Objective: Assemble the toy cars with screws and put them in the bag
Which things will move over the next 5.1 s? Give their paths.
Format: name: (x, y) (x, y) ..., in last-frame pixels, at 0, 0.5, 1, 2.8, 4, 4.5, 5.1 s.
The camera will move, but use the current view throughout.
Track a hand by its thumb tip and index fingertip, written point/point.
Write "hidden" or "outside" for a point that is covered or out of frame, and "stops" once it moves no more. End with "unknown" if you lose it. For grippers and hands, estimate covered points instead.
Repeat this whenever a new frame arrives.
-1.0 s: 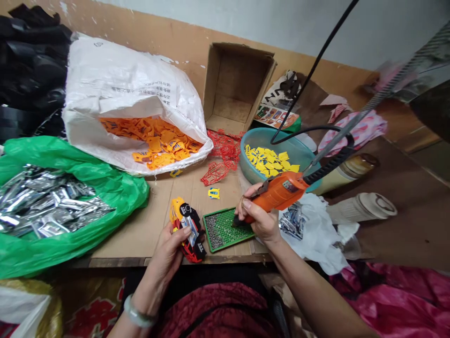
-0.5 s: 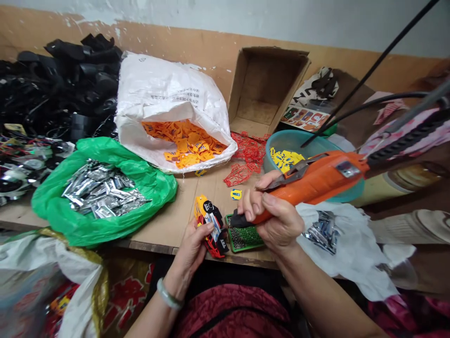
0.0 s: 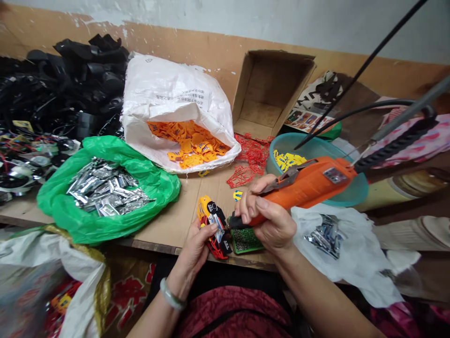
orange electric screwdriver: (301, 187) (299, 192) (282, 163) (290, 131) stops
assembled red and orange toy car: (214, 227) (213, 227) (203, 225) hidden (50, 292) stops
black toy car chassis: hidden hidden hidden (196, 247) (195, 224) (206, 242) (204, 218)
red toy car cage frame: hidden hidden hidden hidden (214, 192) (207, 246) (213, 214)
left hand: (219, 224)/(217, 215) (221, 223)/(218, 216) (204, 221)/(204, 210) (196, 250)/(191, 231) (195, 211)/(196, 208) (207, 216)/(212, 215) (198, 206)/(204, 199)
right hand: (256, 198)/(257, 191) (249, 206)/(251, 200) (265, 186)/(270, 171) (205, 224)/(202, 236) (223, 188)/(220, 180) (209, 230)/(199, 245) (211, 213)/(212, 197)

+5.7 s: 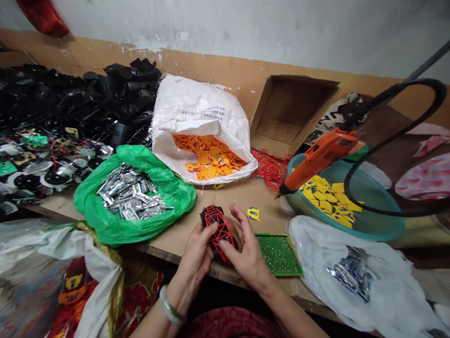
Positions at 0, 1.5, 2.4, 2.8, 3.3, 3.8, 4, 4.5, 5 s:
black toy car chassis: (217, 232) hidden (219, 227) (220, 232) (222, 241) (226, 250) (225, 250) (221, 255) (219, 255)
red toy car cage frame: (219, 234) hidden (220, 228) (221, 233) (223, 241) (226, 253) (226, 253) (220, 258) (208, 246)
orange toy car hood: hidden hidden hidden hidden (220, 202) (229, 222) (231, 220) (224, 220) (231, 220)
right hand: (224, 240)/(231, 208) (307, 198)/(309, 201) (211, 160)/(212, 158) (213, 161)/(215, 155) (220, 187)/(223, 190) (230, 214)/(232, 215) (230, 213)/(231, 214) (231, 212)/(224, 204) (225, 226)/(228, 224)

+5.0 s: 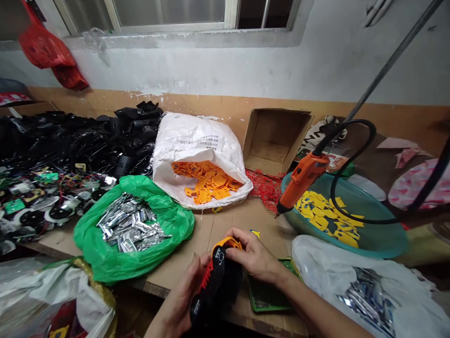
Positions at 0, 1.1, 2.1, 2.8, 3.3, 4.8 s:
orange electric screwdriver: (302, 181) (302, 181) (302, 181) (302, 181) (302, 181) (361, 240)
black toy car chassis: (217, 286) (221, 290) (228, 292) (231, 286) (231, 292) outside
red toy car cage frame: (206, 277) (205, 284) (228, 295) (231, 291) (231, 297) outside
orange toy car hood: (228, 245) (221, 251) (228, 250) (227, 254) (225, 254) (283, 334)
left hand: (211, 259)/(229, 256) (228, 289)/(224, 247) (225, 272)/(214, 242) (231, 258)/(230, 253) (231, 261)/(229, 256) (280, 326)/(281, 322)
right hand: (222, 253)/(225, 250) (219, 258)/(214, 257) (234, 250)/(229, 250) (263, 252)/(256, 243) (298, 222)/(304, 214) (311, 234)/(313, 230)

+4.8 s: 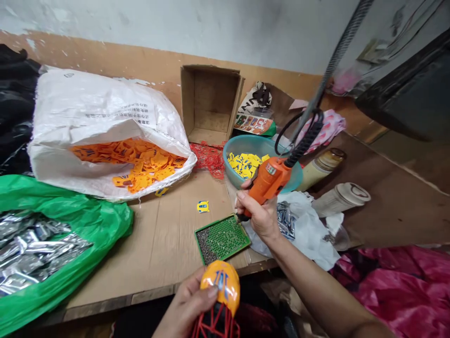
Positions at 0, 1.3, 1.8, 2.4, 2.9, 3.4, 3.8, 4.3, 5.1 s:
orange electric screwdriver: (266, 184) (247, 185) (245, 186) (244, 168) (236, 174) (243, 177) (271, 175) (268, 185) (281, 176)
black toy car chassis: (217, 315) (195, 291) (197, 286) (200, 284) (200, 285) (204, 288) (198, 288) (202, 288) (206, 293)
red toy car cage frame: (215, 323) (196, 294) (198, 290) (200, 289) (200, 290) (204, 293) (198, 293) (202, 291) (206, 298)
orange toy car hood: (220, 283) (192, 244) (194, 242) (197, 243) (198, 243) (202, 243) (196, 243) (199, 243) (208, 251)
left hand: (216, 279)/(221, 272) (196, 245)/(195, 242) (196, 242)/(197, 241) (200, 241)/(199, 238) (200, 242)/(199, 240) (207, 243)/(202, 239) (200, 243)/(197, 239) (204, 242)/(200, 239) (211, 252)/(209, 244)
right hand: (238, 191)/(242, 186) (224, 195)/(226, 190) (223, 196)/(225, 190) (218, 184)/(215, 178) (210, 191)/(209, 184) (215, 199)/(215, 190) (244, 184)/(244, 178) (245, 194)/(248, 190) (252, 185)/(255, 180)

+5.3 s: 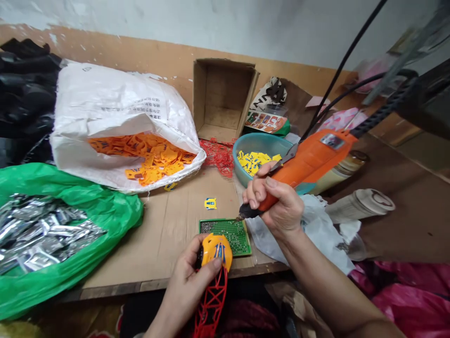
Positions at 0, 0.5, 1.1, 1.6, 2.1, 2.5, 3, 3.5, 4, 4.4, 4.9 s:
orange electric screwdriver: (301, 169) (267, 173) (269, 177) (268, 178) (268, 176) (262, 179) (263, 181) (265, 181) (265, 182) (281, 182) (264, 191)
black toy car chassis: (212, 291) (207, 294) (209, 307) (206, 304) (202, 291) (202, 285) (203, 279) (203, 278) (201, 279) (190, 300) (189, 294)
red toy car cage frame: (212, 301) (208, 317) (208, 318) (204, 314) (202, 313) (204, 310) (207, 306) (201, 306) (195, 306) (190, 306) (189, 300)
orange toy car hood: (217, 252) (216, 264) (218, 264) (214, 260) (211, 260) (211, 258) (212, 259) (211, 260) (210, 259) (191, 253) (188, 249)
left hand: (222, 256)/(218, 238) (222, 273)/(213, 231) (219, 271)/(217, 235) (217, 266)/(213, 245) (217, 265)/(213, 247) (215, 266)/(214, 249) (215, 269)/(214, 251) (213, 270)/(213, 248) (214, 271)/(212, 247) (193, 256)/(192, 247) (190, 251)/(189, 242)
right hand: (265, 179)/(265, 174) (235, 189)/(232, 180) (239, 191)/(235, 183) (238, 194)/(234, 184) (235, 192)/(231, 183) (230, 201)/(226, 191) (228, 204)/(226, 194) (230, 204)/(228, 193) (229, 204)/(228, 193) (239, 201)/(238, 190) (222, 215)/(220, 203)

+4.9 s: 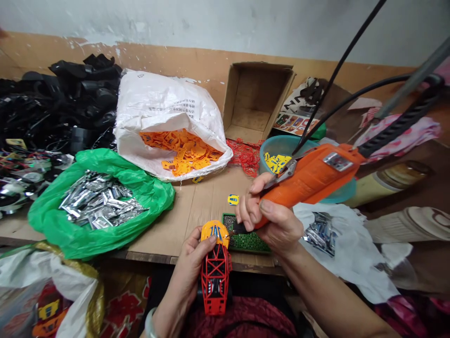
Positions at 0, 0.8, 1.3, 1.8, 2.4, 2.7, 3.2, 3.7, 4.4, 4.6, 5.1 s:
orange electric screwdriver: (304, 183) (300, 189) (300, 189) (301, 197) (297, 197) (333, 173) (289, 177) (285, 178) (290, 180) (288, 182) (272, 175)
black toy car chassis: (215, 272) (219, 270) (219, 267) (225, 266) (228, 264) (230, 264) (228, 266) (226, 266) (227, 266) (227, 266) (216, 259)
red toy car cage frame: (215, 277) (219, 274) (219, 272) (226, 270) (228, 267) (231, 268) (229, 270) (227, 269) (228, 269) (227, 270) (217, 262)
orange toy car hood: (215, 234) (217, 231) (217, 228) (221, 227) (223, 227) (225, 228) (223, 229) (222, 229) (223, 228) (223, 229) (213, 226)
left hand: (218, 235)/(215, 229) (223, 232)/(218, 227) (222, 230)/(216, 225) (224, 230)/(222, 228) (223, 234)/(223, 227) (224, 237)/(224, 226) (222, 237)/(223, 227) (221, 237)/(222, 227) (222, 235)/(225, 228) (221, 235)/(223, 226) (212, 232)/(213, 224)
right hand: (261, 200)/(257, 191) (250, 212)/(251, 204) (267, 199)/(268, 192) (271, 204)/(272, 198) (269, 204)/(271, 198) (287, 187)/(285, 178) (250, 193)/(248, 185) (245, 198)/(244, 188) (247, 199)/(244, 189) (244, 201)/(244, 190) (237, 193)/(236, 184)

